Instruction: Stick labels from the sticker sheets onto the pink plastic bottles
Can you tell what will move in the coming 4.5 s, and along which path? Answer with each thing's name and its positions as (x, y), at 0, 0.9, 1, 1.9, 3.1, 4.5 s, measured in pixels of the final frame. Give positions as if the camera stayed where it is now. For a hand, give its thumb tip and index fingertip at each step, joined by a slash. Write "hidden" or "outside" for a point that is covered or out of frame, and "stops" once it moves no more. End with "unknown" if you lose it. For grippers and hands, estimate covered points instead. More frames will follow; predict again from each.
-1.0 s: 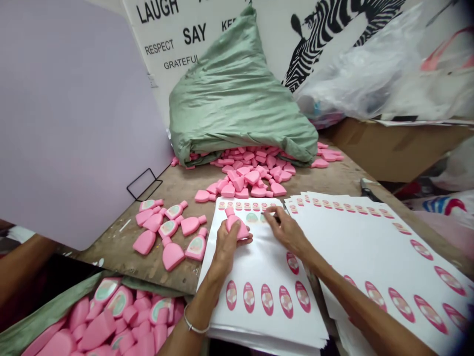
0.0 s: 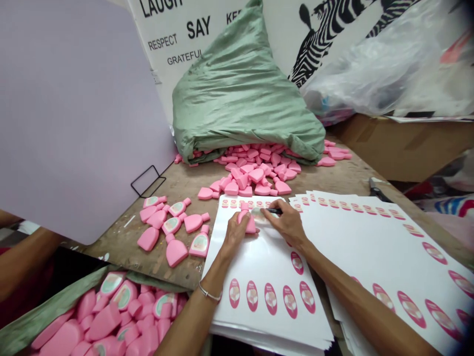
black tweezers: (273, 211) (274, 222) (274, 222) (279, 186) (277, 216) (298, 218)
pink plastic bottle: (247, 222) (252, 226) (253, 227) (180, 237) stops
pink plastic bottle: (262, 190) (262, 190) (262, 190) (265, 187) (264, 219) (268, 221)
left hand: (251, 211)/(251, 216) (244, 210)/(260, 219) (252, 217)/(261, 219) (223, 218)/(221, 205) (274, 211)/(268, 213) (254, 205)/(274, 215)
right hand: (264, 209)/(270, 210) (262, 221)/(258, 219) (262, 220)/(260, 216) (274, 191)/(275, 189) (274, 215)/(277, 216) (283, 214)/(278, 211)

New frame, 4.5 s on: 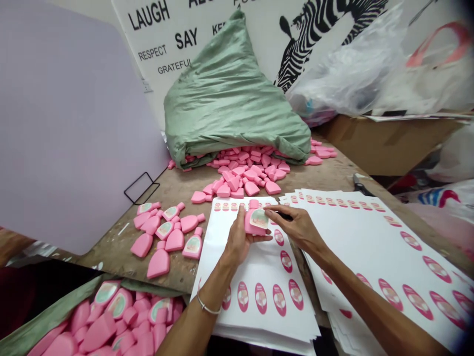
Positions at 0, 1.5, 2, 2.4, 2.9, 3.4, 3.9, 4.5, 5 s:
black tweezers: (283, 216) hidden (261, 232) (291, 243) (331, 232) (382, 229) (293, 259) (294, 258) (310, 257)
pink plastic bottle: (256, 220) (180, 222) (167, 230) stops
pink plastic bottle: (273, 187) (271, 187) (240, 228) (226, 245) (220, 244) (238, 259) (265, 270) (264, 270) (261, 267)
white sticker sheet: (254, 262) (254, 262) (254, 262) (252, 259) (283, 242) (350, 243) (355, 247) stops
left hand: (242, 205)/(262, 214) (184, 218)/(182, 216) (241, 222)/(244, 225) (227, 237)/(232, 240) (220, 237)/(226, 239) (242, 249)/(246, 253) (268, 260)/(269, 262) (265, 260)/(269, 263) (259, 255)/(267, 257)
right hand: (268, 213)/(265, 210) (268, 189)/(279, 185) (251, 241)/(258, 226) (280, 241)/(291, 247) (319, 234)/(324, 242) (360, 229)/(370, 233) (287, 259)/(286, 260) (284, 257)/(285, 257) (290, 254)/(295, 257)

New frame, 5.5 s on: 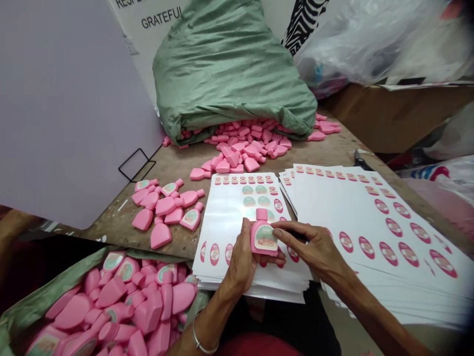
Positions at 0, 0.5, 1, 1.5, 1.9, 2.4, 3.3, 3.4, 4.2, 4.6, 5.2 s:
black tweezers: (295, 234) (296, 217) (263, 164) (261, 210) (269, 226) (262, 229) (270, 227) (269, 226) (270, 230) (266, 233) (256, 191)
pink plastic bottle: (264, 236) (262, 235) (180, 218) (181, 242) stops
pink plastic bottle: hidden (252, 163) (251, 162) (237, 204) (246, 237) (244, 237) (245, 235) (244, 235) (243, 235) (242, 236) (214, 234)
left hand: (245, 218)/(272, 226) (276, 241)/(273, 229) (188, 218)/(179, 207) (240, 200)/(240, 199) (255, 231)/(251, 229) (251, 232)/(248, 229) (251, 230)/(249, 229) (251, 230)/(249, 228) (225, 222)/(250, 227) (228, 224)/(248, 227) (211, 227)/(216, 222)
right hand: (275, 231)/(271, 228) (272, 230)/(278, 209) (254, 169)/(263, 164) (253, 211)/(256, 203) (267, 226)/(269, 228) (260, 226)/(262, 230) (265, 224)/(267, 229) (263, 224)/(267, 229) (253, 229)/(251, 225) (251, 232)/(249, 227) (240, 198)/(244, 188)

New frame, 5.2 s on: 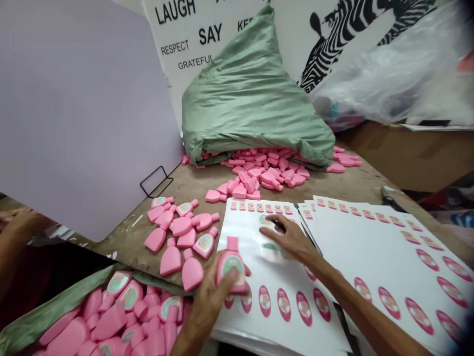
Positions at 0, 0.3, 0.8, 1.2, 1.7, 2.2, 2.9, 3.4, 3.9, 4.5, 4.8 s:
black tweezers: (277, 223) (238, 193) (283, 237) (283, 244) (283, 246) (294, 252) (290, 240) (267, 193) (268, 217) (299, 249) (303, 249)
pink plastic bottle: (232, 269) (182, 229) (188, 230) stops
pink plastic bottle: hidden hidden (245, 247) (259, 253) (258, 253) (264, 253) (262, 253) (190, 239) (186, 307) stops
pink plastic bottle: hidden hidden hidden hidden hidden hidden hidden hidden (252, 220) (278, 259) (277, 259)
left hand: (233, 262)/(235, 255) (192, 229)/(180, 218) (251, 240)/(255, 243) (266, 244)/(266, 247) (264, 244)/(264, 245) (251, 240)/(268, 245) (278, 261)/(274, 250) (200, 232)/(194, 227) (251, 226)/(249, 221) (283, 249)/(281, 250) (280, 249)/(280, 250)
right hand: (260, 229)/(263, 218) (243, 194)/(243, 190) (279, 243)/(277, 234) (282, 244)/(284, 247) (276, 244)/(284, 246) (276, 248)/(274, 246) (269, 251)/(277, 231) (259, 200)/(263, 193) (256, 225)/(262, 214) (298, 248)/(298, 249) (297, 249)/(298, 252)

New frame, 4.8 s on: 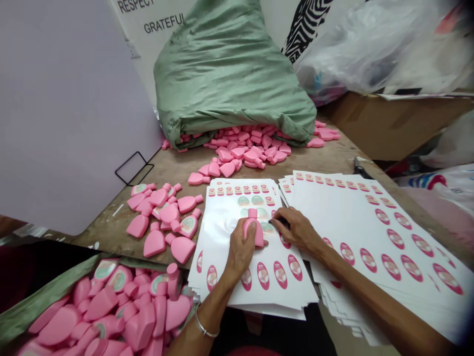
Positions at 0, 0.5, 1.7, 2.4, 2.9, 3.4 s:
black tweezers: (279, 220) (277, 221) (281, 224) (276, 213) (184, 275) (156, 305)
pink plastic bottle: (253, 230) (256, 231) (255, 229) (262, 238) (103, 285) hidden
left hand: (256, 221)/(257, 223) (257, 219)/(260, 221) (240, 215)/(264, 222) (276, 253)/(269, 233) (107, 285)/(108, 287) outside/(50, 346)
right hand: (274, 221)/(275, 223) (270, 222)/(276, 221) (265, 223)/(262, 221) (258, 225)/(263, 202) (190, 275)/(176, 268) (161, 299)/(160, 302)

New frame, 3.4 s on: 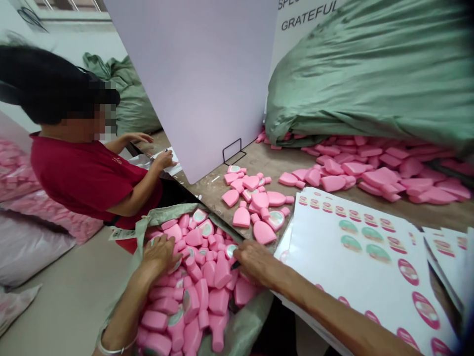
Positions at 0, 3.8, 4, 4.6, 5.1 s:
black tweezers: (236, 264) hidden (463, 274) (466, 283) (467, 343)
pink plastic bottle: (290, 180) (290, 180) (290, 180) (286, 183) (275, 207)
white sticker sheet: (359, 262) hidden (363, 275) (377, 273) (366, 278)
left hand: (177, 252)/(173, 241) (226, 205)/(226, 195) (275, 189)/(271, 191) (297, 178)/(293, 177) (294, 207)/(288, 205)

